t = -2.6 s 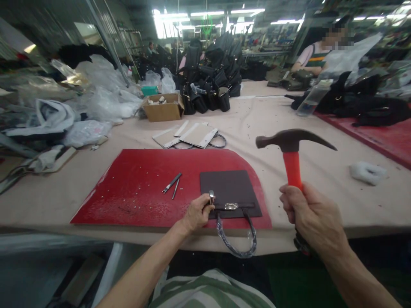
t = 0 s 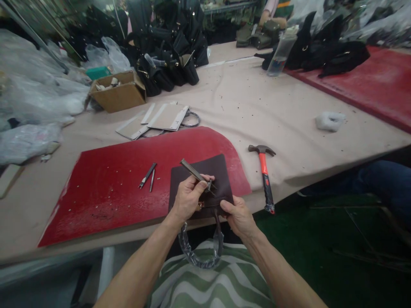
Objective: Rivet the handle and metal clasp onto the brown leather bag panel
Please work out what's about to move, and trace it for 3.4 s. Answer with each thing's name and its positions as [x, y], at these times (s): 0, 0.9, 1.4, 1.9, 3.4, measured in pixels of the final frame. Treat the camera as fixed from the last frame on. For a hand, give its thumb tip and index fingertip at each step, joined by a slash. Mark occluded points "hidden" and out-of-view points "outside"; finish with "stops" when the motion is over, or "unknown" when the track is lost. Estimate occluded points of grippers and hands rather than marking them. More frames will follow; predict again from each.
brown leather bag panel with handle: [200, 185] [194, 185] [191, 186] [190, 181] [187, 179]
metal rivet setting punch: [195, 172] [193, 175] [192, 177] [201, 173] [210, 177]
right hand: [221, 201]/[220, 203] [217, 209]/[215, 207] [215, 205]/[216, 208] [214, 199]/[215, 200] [267, 179]/[265, 178]

